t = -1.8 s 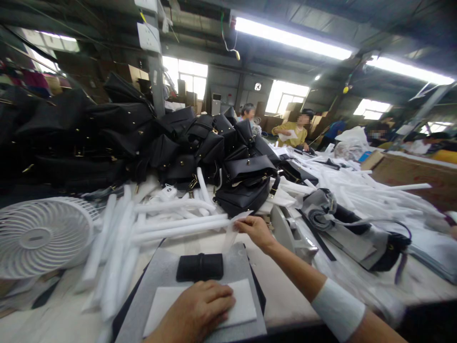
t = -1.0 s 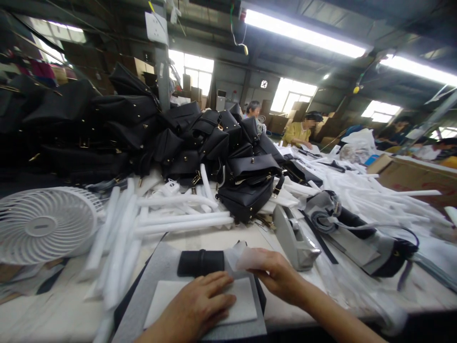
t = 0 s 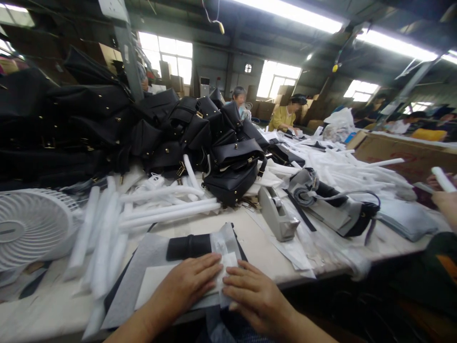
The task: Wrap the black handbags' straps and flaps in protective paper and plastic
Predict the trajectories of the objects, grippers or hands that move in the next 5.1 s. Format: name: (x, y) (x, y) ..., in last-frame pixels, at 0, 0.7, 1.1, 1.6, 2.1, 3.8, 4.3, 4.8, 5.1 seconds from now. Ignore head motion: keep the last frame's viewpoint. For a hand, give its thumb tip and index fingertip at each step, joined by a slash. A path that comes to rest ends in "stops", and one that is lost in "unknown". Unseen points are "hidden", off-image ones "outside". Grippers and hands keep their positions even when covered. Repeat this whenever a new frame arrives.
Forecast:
translucent plastic strip: (222, 272) (226, 269) (224, 270) (222, 236) (215, 200) (224, 278) (228, 263) (226, 265) (226, 280)
left hand: (212, 282)/(222, 266) (212, 281)/(223, 268) (213, 280)/(223, 266) (211, 282)/(225, 263) (211, 284)/(223, 270) (213, 286)/(220, 279) unknown
right hand: (236, 303)/(224, 290) (222, 228)/(219, 229) (235, 304)/(221, 292) (227, 212)/(224, 221) (211, 170)/(212, 176) (227, 270)/(218, 262) (214, 249)/(212, 242) (222, 270)/(212, 257) (233, 315)/(220, 308)

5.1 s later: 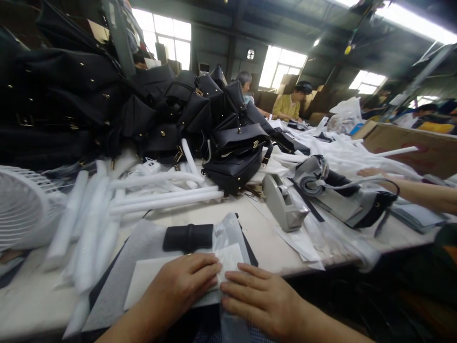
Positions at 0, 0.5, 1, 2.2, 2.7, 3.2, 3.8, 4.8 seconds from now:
black handbag with white protective paper: (182, 265) (182, 265) (182, 265) (182, 265) (182, 265) (182, 265) (184, 260) (192, 255)
translucent plastic strip: (228, 272) (230, 278) (231, 281) (224, 255) (228, 258) (224, 259) (229, 252) (230, 253)
white foam tube: (169, 203) (169, 203) (169, 203) (169, 203) (169, 203) (159, 200) outside (206, 290)
left hand: (213, 280)/(221, 268) (214, 285)/(220, 277) (208, 311)/(225, 287) (213, 289)/(222, 273) (211, 284)/(223, 269) (207, 279)/(222, 269) (205, 280)/(220, 271) (214, 284)/(222, 272)
right hand: (239, 313)/(223, 305) (244, 328)/(228, 329) outside/(235, 336) (237, 300)/(226, 284) (226, 258)/(221, 247) (191, 198)/(186, 195) (303, 334)/(281, 322) (238, 316)/(223, 299)

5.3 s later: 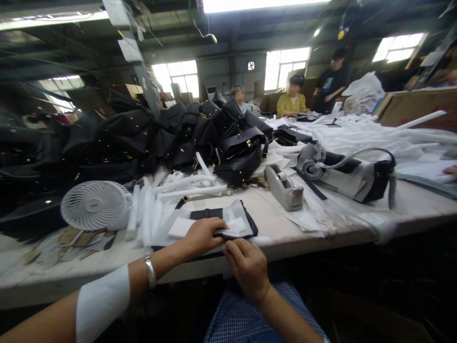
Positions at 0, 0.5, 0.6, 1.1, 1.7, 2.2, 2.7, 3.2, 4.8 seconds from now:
translucent plastic strip: (233, 221) (230, 225) (230, 225) (230, 225) (230, 225) (234, 260) (237, 264) (237, 257) (231, 236)
white foam tube: (218, 250) (264, 240) stops
left hand: (223, 237)/(229, 231) (218, 251)/(230, 234) (217, 250)/(231, 235) (216, 241)/(229, 228) (216, 241)/(229, 230) (216, 241)/(229, 229) (215, 241)/(231, 229) (213, 242)/(233, 232) (217, 240)/(230, 230)
right hand: (227, 249)/(226, 245) (231, 251)/(229, 251) (235, 253)/(230, 246) (241, 239)/(231, 232) (247, 251)/(240, 244) (232, 268)/(235, 274) (238, 284)/(238, 284) (247, 282)/(238, 268) (239, 241)/(233, 242)

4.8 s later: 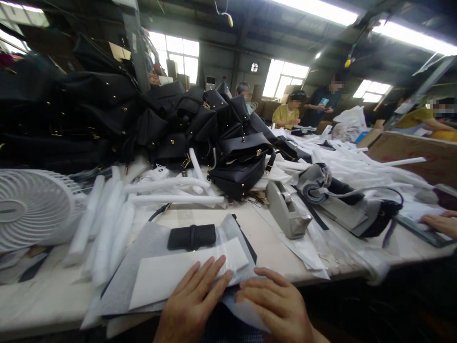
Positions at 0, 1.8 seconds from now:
translucent plastic strip: (238, 297) (241, 322)
right hand: (253, 312)/(240, 308) outside/(244, 337)

